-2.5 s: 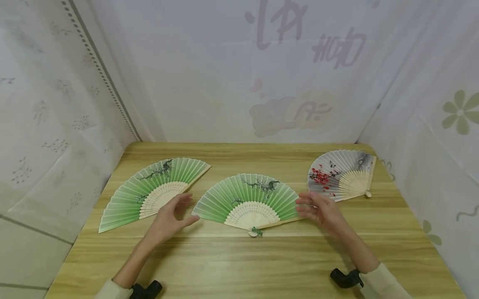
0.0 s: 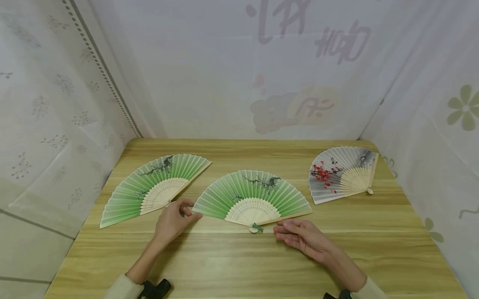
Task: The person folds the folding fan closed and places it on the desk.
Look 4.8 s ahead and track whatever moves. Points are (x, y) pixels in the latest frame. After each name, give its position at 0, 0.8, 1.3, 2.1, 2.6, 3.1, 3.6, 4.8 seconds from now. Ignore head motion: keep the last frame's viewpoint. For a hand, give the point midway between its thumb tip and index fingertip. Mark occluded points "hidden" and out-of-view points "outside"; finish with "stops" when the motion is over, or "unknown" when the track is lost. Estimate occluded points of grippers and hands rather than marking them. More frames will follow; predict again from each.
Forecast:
green folding fan with tassel: (252, 198) (253, 198) (254, 198) (254, 197) (253, 194) (253, 189) (254, 177) (257, 160)
left hand: (190, 211) (189, 211) (191, 211) (190, 213) (189, 210) (189, 204) (190, 193) (193, 175)
right hand: (276, 226) (274, 222) (273, 221) (275, 220) (274, 220) (275, 215) (276, 203) (277, 187)

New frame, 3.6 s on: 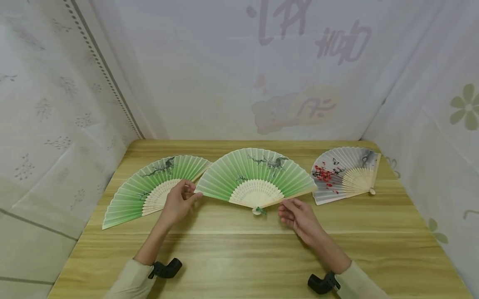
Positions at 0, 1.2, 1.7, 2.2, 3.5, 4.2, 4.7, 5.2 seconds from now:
green folding fan with tassel: (256, 178) (259, 161) (259, 156) (258, 154) (258, 154) (256, 156) stops
left hand: (191, 194) (195, 176) (195, 170) (195, 168) (196, 164) (197, 162) (198, 161) (201, 159)
right hand: (277, 204) (279, 187) (279, 181) (278, 178) (276, 177) (273, 178) stops

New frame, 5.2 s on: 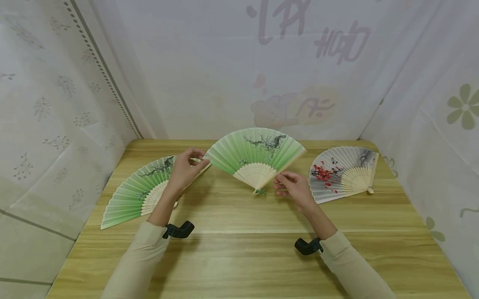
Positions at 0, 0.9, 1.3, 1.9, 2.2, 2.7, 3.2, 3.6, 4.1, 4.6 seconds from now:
left hand: (200, 159) (206, 156) (209, 155) (212, 155) (212, 154) (215, 154) (218, 152) (220, 151) (221, 149) (224, 149)
right hand: (270, 177) (269, 177) (267, 177) (265, 177) (264, 177) (262, 177) (262, 176) stops

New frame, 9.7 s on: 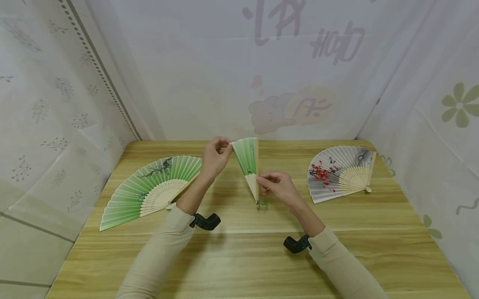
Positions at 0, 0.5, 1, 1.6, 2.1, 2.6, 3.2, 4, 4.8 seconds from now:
left hand: (227, 145) (229, 148) (233, 155) (235, 154) (239, 157) (238, 160) (241, 160) stops

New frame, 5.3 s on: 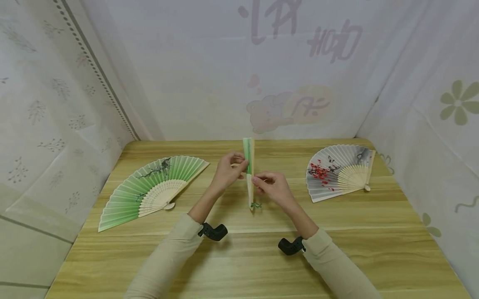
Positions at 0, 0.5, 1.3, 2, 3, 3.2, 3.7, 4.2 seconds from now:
green folding fan with tassel: (249, 172) (250, 172) (249, 175) (252, 176) (254, 182) (253, 183) (250, 186) (250, 188)
left hand: (241, 161) (240, 162) (242, 163) (244, 171) (244, 185) (243, 187) (241, 191) (241, 194)
right hand: (246, 180) (248, 181) (247, 180) (249, 182) (250, 186) (249, 187) (246, 190) (246, 194)

